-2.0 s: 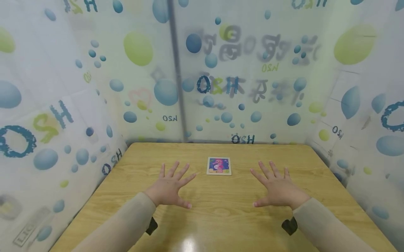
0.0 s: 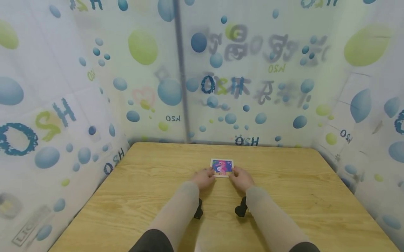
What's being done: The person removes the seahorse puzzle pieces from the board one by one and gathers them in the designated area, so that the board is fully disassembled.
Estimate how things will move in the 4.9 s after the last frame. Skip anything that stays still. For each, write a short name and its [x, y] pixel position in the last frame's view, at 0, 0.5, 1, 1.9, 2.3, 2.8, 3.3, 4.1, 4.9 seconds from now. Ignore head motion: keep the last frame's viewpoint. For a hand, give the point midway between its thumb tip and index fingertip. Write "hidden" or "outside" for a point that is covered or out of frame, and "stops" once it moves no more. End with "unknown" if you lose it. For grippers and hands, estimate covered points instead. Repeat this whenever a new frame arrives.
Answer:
white-framed seahorse puzzle board: [222, 168] [222, 169] [221, 172] [220, 186] [220, 190] [219, 194] stops
left hand: [212, 173] [211, 177] [210, 181] [208, 198] [207, 203] [206, 208] [214, 211] unknown
right hand: [227, 172] [227, 176] [227, 179] [229, 194] [228, 199] [228, 203] [226, 205] [213, 185] [208, 184]

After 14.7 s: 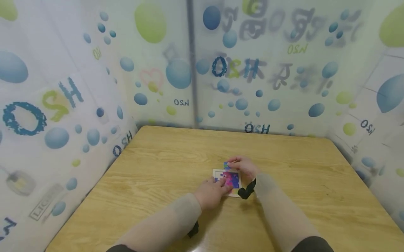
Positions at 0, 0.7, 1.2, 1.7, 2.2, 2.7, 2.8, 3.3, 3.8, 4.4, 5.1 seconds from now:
blue-green puzzle piece: [227, 165] [252, 165] [259, 166] stops
right hand: [224, 164] [249, 163] [256, 164] [256, 164] [239, 163] [219, 174] stops

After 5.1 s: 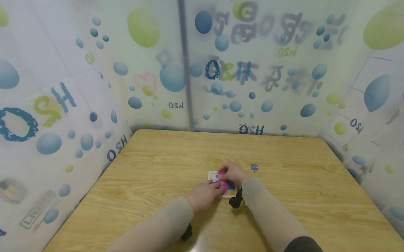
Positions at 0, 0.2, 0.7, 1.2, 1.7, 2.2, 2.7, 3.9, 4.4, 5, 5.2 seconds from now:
pink seahorse-head puzzle piece: [222, 175] [222, 175] [222, 175] [221, 175] [221, 176] [221, 175] [221, 175] [248, 167] [259, 167] [265, 169] [267, 169]
right hand: [215, 176] [216, 176] [216, 176] [217, 175] [217, 175] [217, 175] [216, 174] [244, 165] [254, 165] [261, 168] [263, 168]

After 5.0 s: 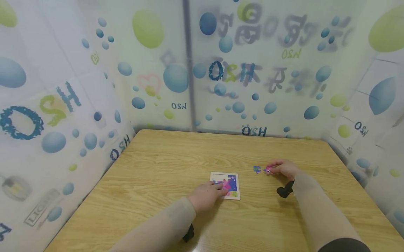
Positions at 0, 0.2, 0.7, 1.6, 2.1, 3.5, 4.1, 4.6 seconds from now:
left hand: [218, 193] [218, 194] [218, 193] [218, 193] [219, 194] [230, 196] stops
right hand: [264, 169] [266, 170] [268, 170] [243, 165] [226, 179] stops

